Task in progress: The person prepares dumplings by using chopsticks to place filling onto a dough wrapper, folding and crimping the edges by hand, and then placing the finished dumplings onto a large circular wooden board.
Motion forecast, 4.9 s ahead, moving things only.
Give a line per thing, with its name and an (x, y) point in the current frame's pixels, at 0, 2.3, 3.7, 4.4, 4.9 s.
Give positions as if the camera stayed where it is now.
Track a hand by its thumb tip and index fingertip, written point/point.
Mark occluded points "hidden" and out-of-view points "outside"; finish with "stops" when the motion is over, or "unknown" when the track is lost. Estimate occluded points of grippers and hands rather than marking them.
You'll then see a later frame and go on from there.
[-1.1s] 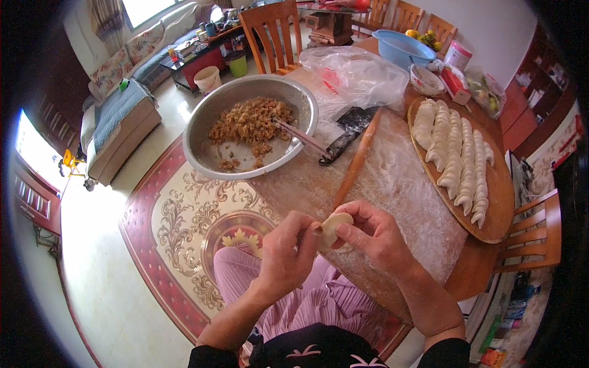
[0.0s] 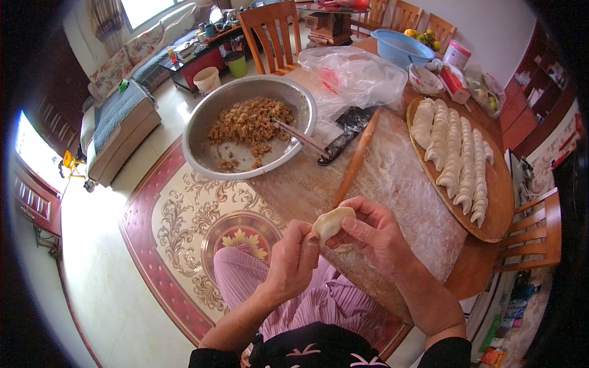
white dumpling: (331, 224) (316, 227) (373, 209) (492, 190) (480, 160)
left hand: (314, 234)/(312, 236) (320, 237)/(317, 218) (360, 213)/(372, 190) (478, 219)/(479, 211) (471, 220)/(479, 212)
right hand: (348, 217)/(338, 211) (333, 228)/(333, 219) (375, 217)/(384, 193) (490, 191)/(493, 187) (478, 161)/(482, 156)

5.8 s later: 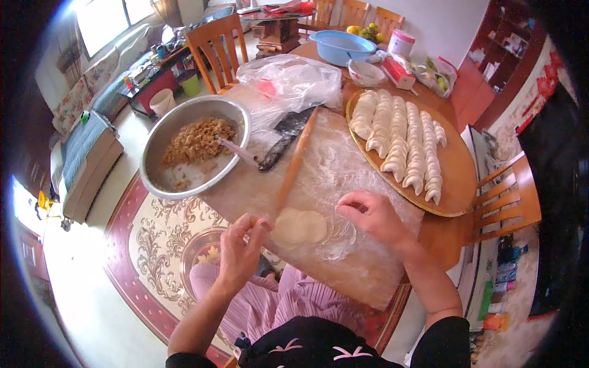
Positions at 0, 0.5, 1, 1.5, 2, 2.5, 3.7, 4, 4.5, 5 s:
dough wrapper / white dumpling: (310, 226) (330, 217) (283, 232) (205, 228) (193, 225) (193, 231) (175, 183) (177, 187) (160, 210) (158, 218)
pair of chopsticks: (237, 151) (237, 151) (237, 151) (231, 128) (221, 140) (219, 164) (204, 217) (199, 207) (208, 171) (216, 163)
left hand: (262, 223)/(266, 228) (289, 250)/(286, 239) (275, 231)/(281, 232) (194, 221)/(204, 209) (184, 217)/(192, 209) (186, 223)/(191, 213) (146, 186)/(172, 163) (154, 186)/(174, 169) (140, 212)/(154, 195) (147, 217)/(154, 201)
right hand: (345, 207)/(344, 204) (332, 217)/(337, 210) (291, 218)/(291, 200) (228, 124)/(233, 124) (236, 132)/(237, 136) (237, 148)/(236, 153) (252, 254)/(236, 247) (250, 250)/(251, 234) (232, 155)/(229, 159) (255, 134)/(245, 146)

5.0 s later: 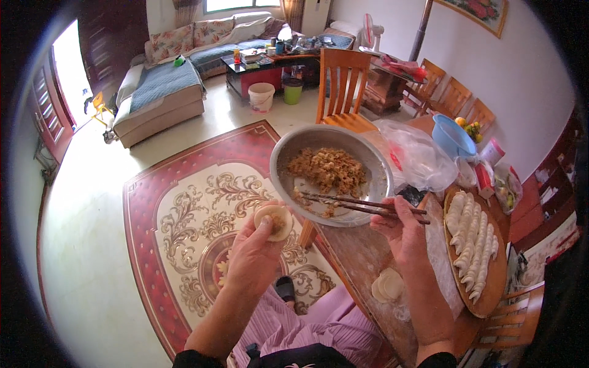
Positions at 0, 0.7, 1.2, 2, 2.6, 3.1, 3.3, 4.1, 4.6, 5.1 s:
dough wrapper / white dumpling: (274, 223) (298, 212) (319, 230) (356, 270) (376, 284) (383, 285) (383, 284) (379, 288) stops
pair of chopsticks: (361, 206) (360, 253) (381, 207) (378, 211) stops
left hand: (264, 216)/(275, 203) (269, 201)/(299, 191) (323, 238)/(321, 209) (346, 255)/(362, 250) (382, 286)/(385, 272) (388, 296)/(387, 270) (388, 294)/(386, 270) (385, 294)/(382, 275) stops
right hand: (400, 199)/(385, 203) (389, 298)/(387, 283) (385, 203)/(384, 198) (375, 284)/(379, 277) (387, 283)/(394, 278) (389, 292)/(399, 276) (397, 289)/(406, 278) (391, 287)/(394, 284) stops

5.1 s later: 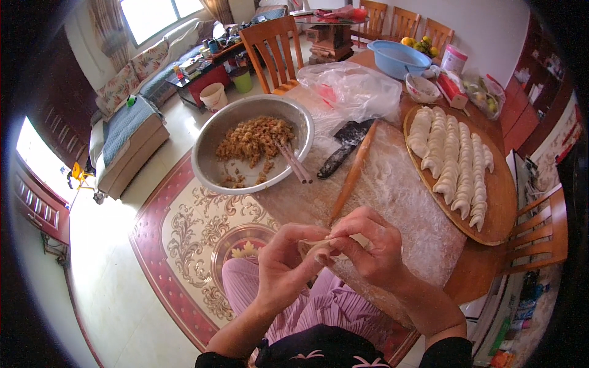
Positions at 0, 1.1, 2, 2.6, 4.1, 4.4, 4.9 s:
right hand: (333, 243)/(335, 233) (332, 242)/(338, 232) (332, 243)/(335, 234) (328, 248)/(332, 238) (328, 247)/(330, 240) (325, 250)/(326, 241) (328, 246)/(332, 238)

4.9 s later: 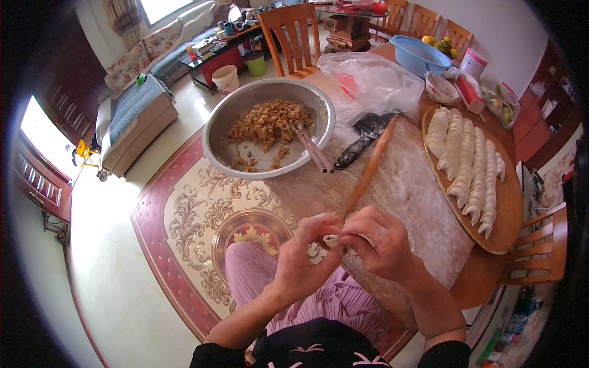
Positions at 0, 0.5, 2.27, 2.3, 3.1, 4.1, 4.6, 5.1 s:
dough wrapper / white dumpling: (331, 241) (334, 242) (334, 231) (334, 232) (331, 238) (332, 243) (332, 229) (342, 224)
left hand: (338, 246)/(331, 217) (341, 245)/(333, 216) (319, 226)/(316, 225) (318, 226)/(316, 226) (315, 224)/(315, 228) (319, 224)/(319, 230) (333, 238)/(330, 213) (346, 225)/(340, 205)
right hand: (342, 240)/(347, 233) (342, 241)/(345, 233) (334, 242)/(337, 221) (334, 243)/(336, 221) (333, 243)/(335, 226) (331, 246)/(333, 232) (341, 230)/(341, 218) (357, 216)/(356, 204)

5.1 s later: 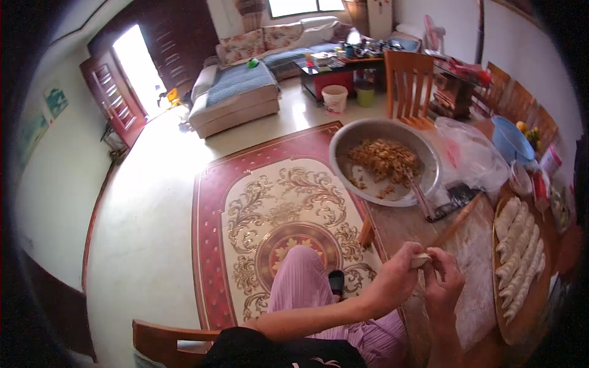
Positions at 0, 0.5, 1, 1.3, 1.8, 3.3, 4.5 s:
dough wrapper / white dumpling: (421, 260) (417, 265) (473, 295) (501, 307) (531, 287) (539, 279) (539, 279)
round dough wrapper: hidden hidden hidden (435, 282) hidden (423, 273) (430, 276)
left hand: (415, 265)/(418, 247) (413, 269)/(417, 250) (458, 294)/(467, 282) (479, 312)/(488, 302) (504, 316)/(511, 310) (404, 284)/(409, 279) (396, 274)/(400, 270)
right hand: (427, 261)/(430, 251) (423, 270)/(430, 255) (456, 300)/(474, 283) (491, 307)/(496, 299) (528, 288)/(533, 284) (428, 277)/(430, 265) (442, 276)/(448, 273)

